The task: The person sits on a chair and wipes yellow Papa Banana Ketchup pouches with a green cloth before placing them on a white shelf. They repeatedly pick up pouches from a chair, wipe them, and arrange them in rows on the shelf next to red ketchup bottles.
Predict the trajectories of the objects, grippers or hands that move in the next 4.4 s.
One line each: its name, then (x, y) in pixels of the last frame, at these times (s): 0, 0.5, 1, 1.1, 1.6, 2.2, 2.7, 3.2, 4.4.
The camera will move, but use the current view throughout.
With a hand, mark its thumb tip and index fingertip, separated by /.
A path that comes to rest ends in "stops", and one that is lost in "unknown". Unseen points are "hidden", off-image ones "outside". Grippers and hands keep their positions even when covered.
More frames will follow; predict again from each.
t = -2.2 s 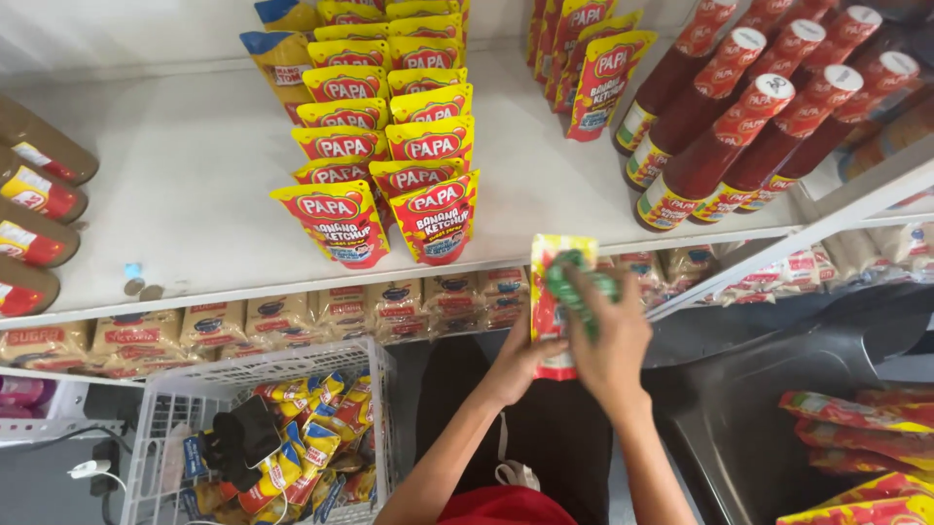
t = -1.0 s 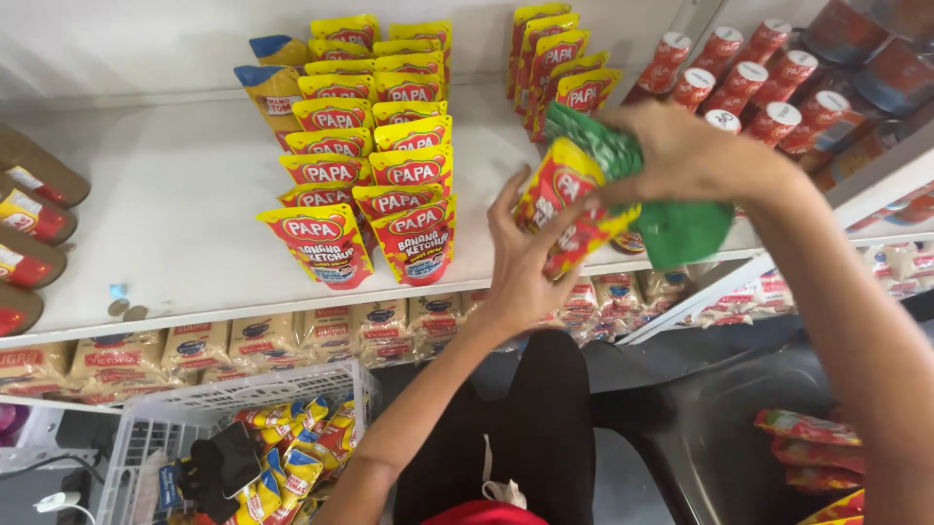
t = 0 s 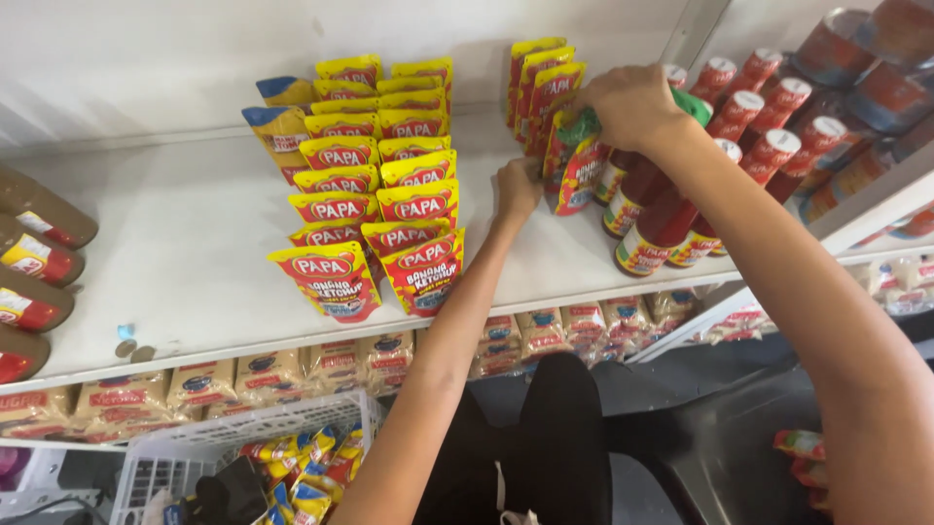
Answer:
green patterned cloth: (587, 124) (574, 117) (580, 90) (579, 88) (577, 82) (597, 82) (599, 65) hidden (574, 256)
left hand: (543, 178)/(546, 161) (540, 181)/(544, 166) (549, 166)/(543, 151) (533, 172)/(535, 146) (533, 175)/(534, 161) (543, 166)/(546, 151) (555, 197)/(554, 169) (543, 180)/(527, 150) (625, 284)/(602, 258)
right hand: (610, 121)/(583, 106) (600, 104)/(580, 101) (610, 87)/(596, 77) (613, 87)/(595, 72) (611, 82)/(593, 65) (635, 86)/(614, 72) (641, 75)/(648, 68) unknown

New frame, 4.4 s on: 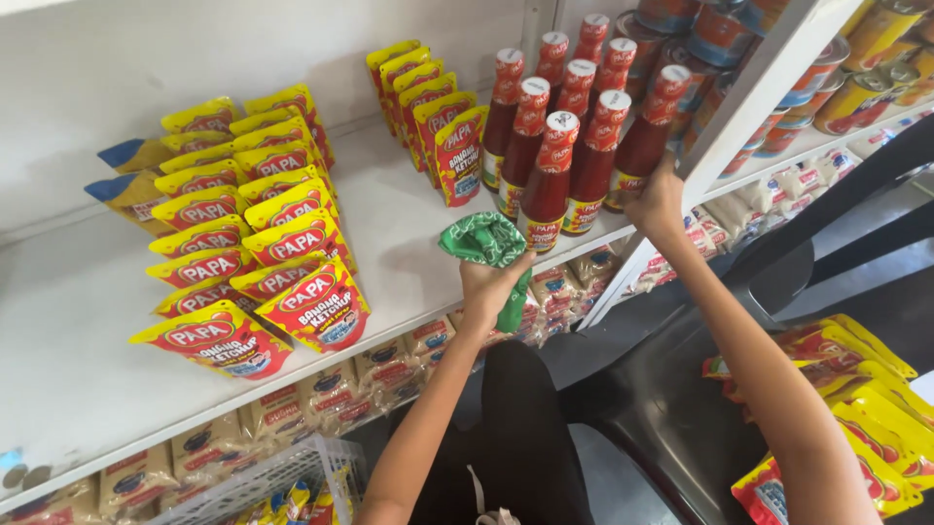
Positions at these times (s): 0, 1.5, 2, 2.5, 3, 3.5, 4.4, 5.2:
green patterned cloth: (486, 248) (491, 243) (466, 226) (471, 220) (471, 216) (468, 206) (507, 224) (521, 225)
left hand: (539, 264)/(513, 244) (526, 252)/(510, 239) (503, 238)/(491, 225) (498, 230)/(494, 217) (492, 225)/(493, 216) (487, 215)/(490, 207) (535, 251)/(495, 213) (545, 243)/(511, 208)
right hand: (610, 201)/(648, 167) (573, 89)/(582, 61) (585, 114)/(594, 75) (506, 142)/(536, 106) (528, 139)/(550, 102) (493, 113)/(501, 85) (581, 155)/(608, 130) (595, 157)/(608, 124)

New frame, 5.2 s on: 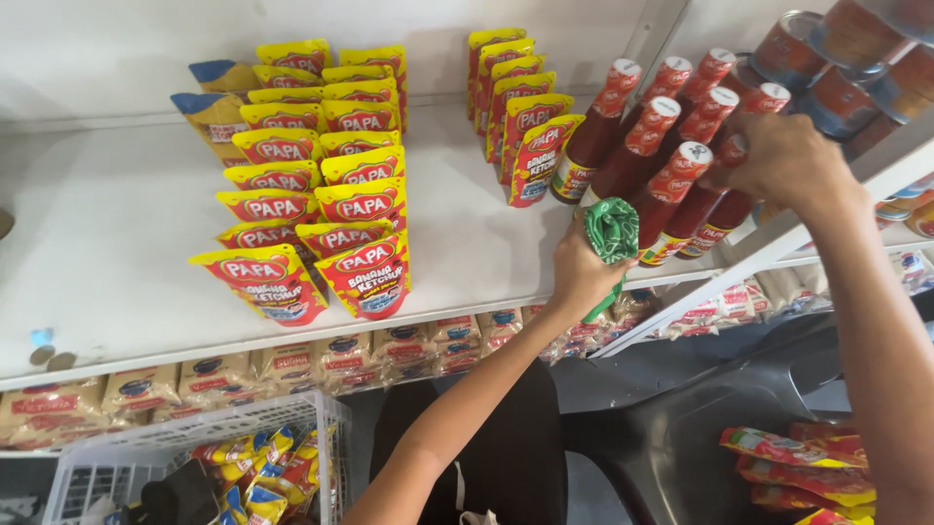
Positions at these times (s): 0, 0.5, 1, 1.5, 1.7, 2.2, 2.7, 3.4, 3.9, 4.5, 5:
green patterned cloth: (611, 236) (492, 204) (492, 138) (491, 142) (477, 137) outside outside (641, 481) (594, 437) (588, 472) (612, 439)
yellow Papa banana ketchup pouch: (541, 160) (537, 161) (540, 167) (540, 168) (555, 174) stops
yellow Papa banana ketchup pouch: (788, 448) (788, 448) (788, 448) (788, 448) (788, 448) (808, 462) (828, 477) (666, 407) (573, 450) (551, 437) (533, 422)
left hand: (632, 260)/(607, 216) (524, 222)/(513, 206) (510, 158)/(491, 149) (501, 165)/(478, 140) (508, 154)/(458, 132) (931, 498)/outside (797, 484)/(807, 456) (618, 402)/(642, 376) (539, 439)/(578, 407) (516, 470)/(505, 375) (519, 458)/(510, 370)
right hand: (715, 186)/(739, 155) (566, 161)/(547, 122) (557, 133)/(547, 120) (561, 142)/(552, 122) (573, 132)/(556, 111) outside outside (629, 482)/(632, 448) (583, 444)/(582, 413) (575, 425)/(598, 397) (583, 419)/(627, 399)

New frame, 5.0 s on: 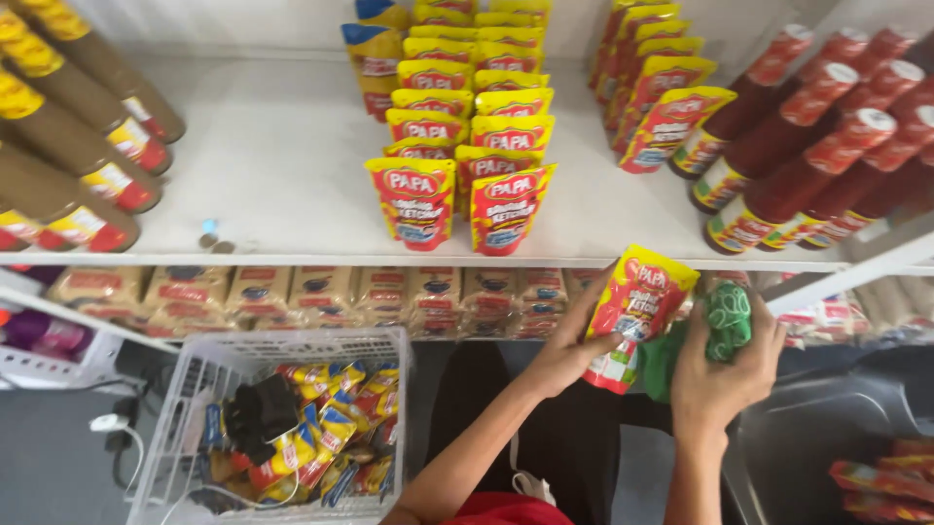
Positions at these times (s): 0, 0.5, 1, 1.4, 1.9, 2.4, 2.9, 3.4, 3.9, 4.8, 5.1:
green patterned cloth: (715, 327) (654, 332) (718, 318) (709, 232) (726, 102) (774, 53) (752, 82) (686, 146) (702, 135) (736, 130) (833, 117)
yellow Papa banana ketchup pouch: (635, 316) (644, 311) (660, 328) (654, 247) (664, 164) (665, 156) (674, 154) (664, 170) (676, 160) (684, 150) (684, 150)
left hand: (618, 347)/(617, 272) (618, 328)/(636, 285) (654, 345)/(677, 304) (661, 297)/(611, 209) (643, 181)/(636, 167) (639, 178)/(638, 157) (655, 157)/(636, 137) (645, 156)/(644, 133) (637, 157)/(641, 131) (623, 147)/(625, 132) (631, 138)/(623, 126)
right hand: (687, 311)/(735, 291) (648, 321)/(679, 293) (702, 306)/(737, 286) (690, 247)/(693, 186) (740, 142)/(749, 62) (790, 56)/(838, 7) (788, 105)/(791, 41) (672, 154)/(703, 109) (706, 144)/(712, 101) (731, 141)/(763, 81) (806, 124)/(856, 44)

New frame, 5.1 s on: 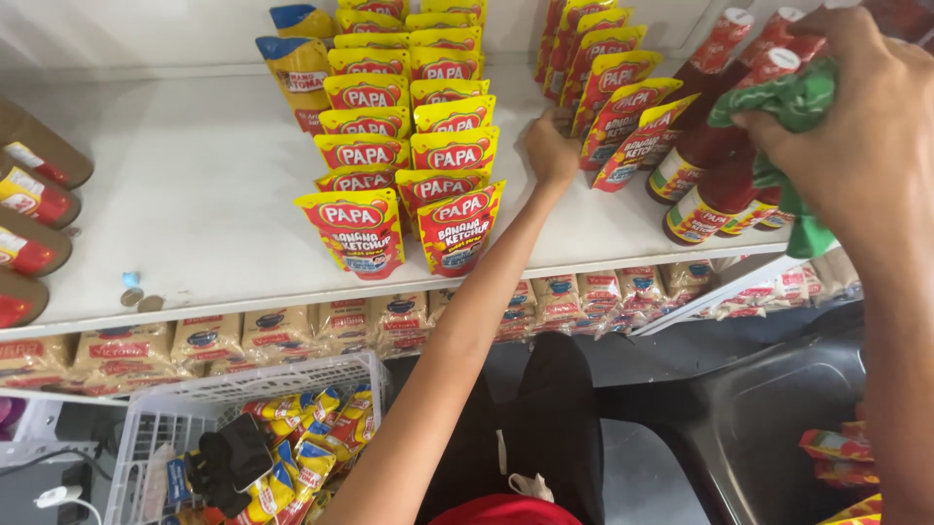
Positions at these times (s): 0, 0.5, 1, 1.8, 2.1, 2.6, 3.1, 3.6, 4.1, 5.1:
green patterned cloth: (784, 117) (774, 126) outside outside outside (751, 92) (760, 104) (763, 104) (758, 101) outside
yellow Papa banana ketchup pouch: (623, 121) (623, 121) (623, 121) (623, 121) (623, 121) (623, 121) (606, 118) (605, 118) (602, 113) (607, 134)
yellow Papa banana ketchup pouch: (642, 144) (642, 144) (642, 144) (642, 144) (642, 144) (642, 144) (624, 147) (625, 149) (623, 144) (630, 159)
left hand: (580, 132)/(571, 120) (559, 97)/(556, 93) (558, 83)/(549, 72) (550, 92)/(535, 70) (555, 94)/(534, 75) (556, 97)/(541, 73) (592, 149)/(582, 117) (581, 142)/(581, 122) (578, 142)/(575, 118) outside
right hand: (757, 124)/(805, 38) (752, 129)/(789, 64) outside outside outside (683, 85)/(693, 51) (666, 95)/(675, 99) (674, 99)/(678, 105) (671, 93)/(673, 99) outside

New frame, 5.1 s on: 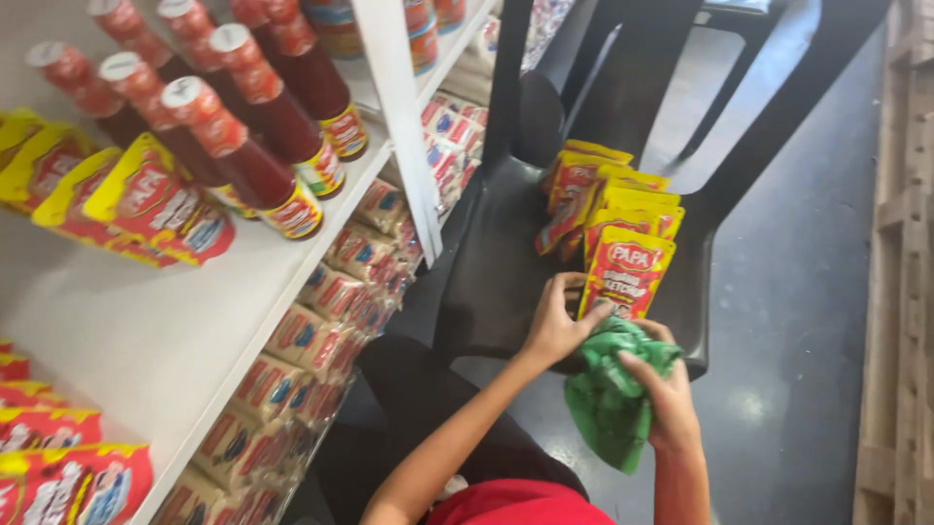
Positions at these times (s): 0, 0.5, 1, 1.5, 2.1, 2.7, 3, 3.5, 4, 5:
green patterned cloth: (616, 386) (619, 318) (370, 400) (362, 378) (274, 516) (268, 373) (250, 262) (131, 211) (156, 213) (282, 154)
yellow Papa banana ketchup pouch: (158, 201) (158, 201) (158, 201) (158, 201) (158, 201) (158, 201) (158, 201) (158, 201) (159, 238) (88, 275)
yellow Papa banana ketchup pouch: (623, 277) (553, 284) (349, 358) (288, 443) (247, 414) (303, 426) (229, 385) (148, 265) (173, 264) (136, 276)
left hand: (604, 313)/(579, 284) (555, 315)/(545, 280) (312, 424)/(348, 370) (250, 469)/(253, 419) (230, 484)/(244, 400) (317, 489)/(304, 404) (242, 446)/(225, 336) (168, 266)/(150, 245) (164, 276)/(148, 259) (229, 318)/(197, 310)
right hand: (629, 363)/(635, 327) (633, 306)/(649, 264) (376, 418)/(342, 392) (345, 351)/(342, 333) (304, 514)/(242, 489) (290, 393)/(241, 357) (254, 298)/(187, 274) (143, 180)/(120, 171) (184, 185)/(135, 184) (308, 156)/(222, 114)

